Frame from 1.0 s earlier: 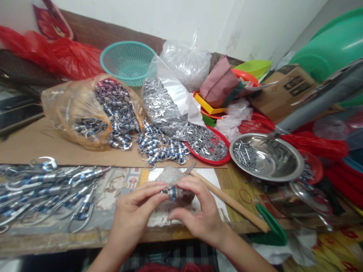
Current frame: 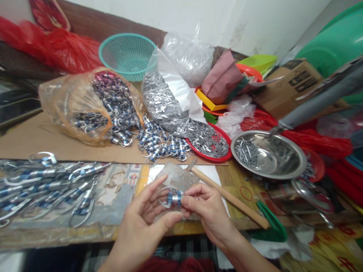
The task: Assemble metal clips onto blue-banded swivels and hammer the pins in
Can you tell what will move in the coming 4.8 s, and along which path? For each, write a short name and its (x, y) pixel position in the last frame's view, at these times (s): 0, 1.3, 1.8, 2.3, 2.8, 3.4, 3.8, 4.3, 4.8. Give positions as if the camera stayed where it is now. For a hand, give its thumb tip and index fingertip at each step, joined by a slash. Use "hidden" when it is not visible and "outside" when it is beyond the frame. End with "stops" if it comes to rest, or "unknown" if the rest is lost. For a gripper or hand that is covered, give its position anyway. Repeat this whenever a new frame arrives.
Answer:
wooden-handled hammer: (226, 194) (226, 194) (226, 194) (225, 191) (234, 212) (221, 195) stops
left hand: (176, 204)/(166, 178) (178, 196)/(160, 174) (179, 196)/(161, 175) (179, 195)/(161, 176) (179, 195)/(160, 175) (174, 199)/(175, 198) (171, 197)/(173, 193) (175, 197)/(170, 179) (173, 198)/(177, 195)
right hand: (177, 204)/(184, 201) (180, 190)/(174, 194) (178, 189)/(170, 183) (212, 185)/(210, 181) (220, 211)/(205, 191) (209, 162)/(206, 158) (207, 146)/(206, 147) (190, 178)/(183, 177) (182, 209)/(179, 191)

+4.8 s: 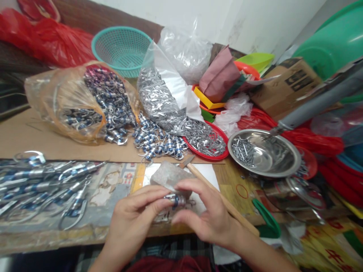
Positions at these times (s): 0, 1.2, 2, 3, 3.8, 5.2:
left hand: (168, 198)/(173, 195) (172, 194)/(159, 175) (171, 195)/(158, 175) (171, 194)/(159, 174) (172, 194)/(163, 179) (171, 193)/(174, 182)
right hand: (177, 209)/(175, 191) (213, 149)/(206, 146) (174, 177)/(171, 178) (202, 183)/(200, 172) (212, 197)/(203, 179) (178, 194)/(174, 187)

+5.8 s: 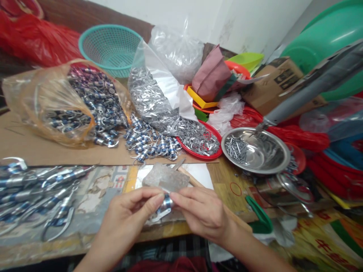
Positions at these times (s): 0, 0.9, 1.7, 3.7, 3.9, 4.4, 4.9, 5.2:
wooden-handled hammer: (209, 194) (209, 194) (208, 196) (215, 185) stops
blue-banded swivel hooks: (165, 204) (164, 196) (161, 197) hidden hidden hidden hidden hidden
blue-banded swivel hooks: hidden hidden hidden (123, 156) (118, 152) (160, 191) (155, 189) (161, 191)
left hand: (165, 200)/(166, 196) (166, 198)/(153, 177) (166, 198)/(153, 175) (127, 158)/(129, 153) (119, 154)/(121, 151) (158, 192)/(154, 175) (154, 191)/(152, 169) (155, 190)/(159, 189)
right hand: (181, 204)/(168, 200) (194, 155)/(190, 155) (195, 190)/(192, 179) (201, 140)/(198, 142) (202, 145)/(198, 144) (170, 187)/(169, 179) (166, 185)/(162, 174) (161, 201)/(164, 181)

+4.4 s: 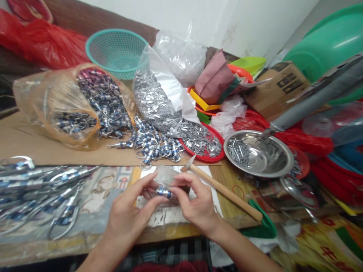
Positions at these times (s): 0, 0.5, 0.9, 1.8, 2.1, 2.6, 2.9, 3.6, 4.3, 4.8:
wooden-handled hammer: (221, 190) (221, 190) (221, 190) (221, 190) (221, 190) (221, 190) (221, 190) (221, 190) (221, 190) (232, 197)
blue-banded swivel hooks: (163, 193) (158, 190) (165, 193) (163, 201) (162, 205) (169, 201) stops
left hand: (161, 194)/(158, 177) (158, 193)/(156, 170) (159, 191)/(162, 190) (158, 196)/(164, 199) (159, 193)/(163, 193) (167, 198)/(155, 178) stops
right hand: (173, 188)/(172, 180) (170, 187)/(166, 176) (165, 202)/(168, 182) (179, 211)/(164, 202) (172, 209)/(161, 203) (206, 153)/(201, 141) (202, 152)/(197, 147) (168, 187)/(164, 193) (197, 182)/(187, 175) (212, 198)/(202, 178)

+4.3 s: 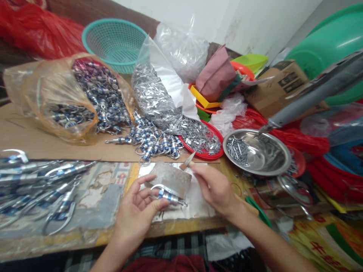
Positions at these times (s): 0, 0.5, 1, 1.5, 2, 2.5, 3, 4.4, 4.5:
wooden-handled hammer: (218, 184) (234, 194) (215, 193) (214, 190) stops
blue-banded swivel hooks: (167, 196) (167, 195) (167, 195) (165, 190) (171, 192) (171, 188) (169, 182) (165, 192) (163, 191)
left hand: (169, 197)/(154, 177) (169, 196)/(152, 176) (170, 196)/(161, 182) (162, 186)/(161, 186) (168, 190)/(168, 190) (169, 188)/(173, 186) (165, 187)/(170, 183) (164, 190)/(163, 184) (167, 197)/(159, 174)
right hand: (197, 178)/(188, 171) (212, 194)/(203, 175) (207, 193)/(201, 176) (204, 148)/(197, 147) (201, 149)/(198, 148) (188, 155)/(182, 152) (174, 179)/(165, 174) (171, 199)/(164, 194) (170, 200)/(164, 195)

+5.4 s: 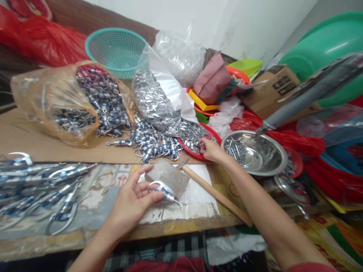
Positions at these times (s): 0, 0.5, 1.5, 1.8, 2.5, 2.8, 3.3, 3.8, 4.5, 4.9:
wooden-handled hammer: (211, 190) (211, 190) (211, 190) (211, 190) (213, 199) (215, 199) (208, 183) (206, 188) stops
left hand: (166, 191)/(152, 168) (166, 190)/(153, 168) (166, 191)/(154, 168) (166, 190)/(154, 167) (165, 191)/(152, 168) (167, 190)/(151, 167) (167, 190)/(164, 189) (164, 192)/(167, 190) (163, 191)/(168, 186) (160, 188)/(162, 190)
right hand: (203, 150)/(198, 145) (201, 149)/(196, 145) (173, 191)/(163, 197) (178, 198)/(164, 197) (204, 200)/(189, 180) (207, 200)/(193, 182) (192, 174)/(187, 167) (202, 145)/(195, 140) (168, 189)/(161, 189) (172, 203)/(164, 197)

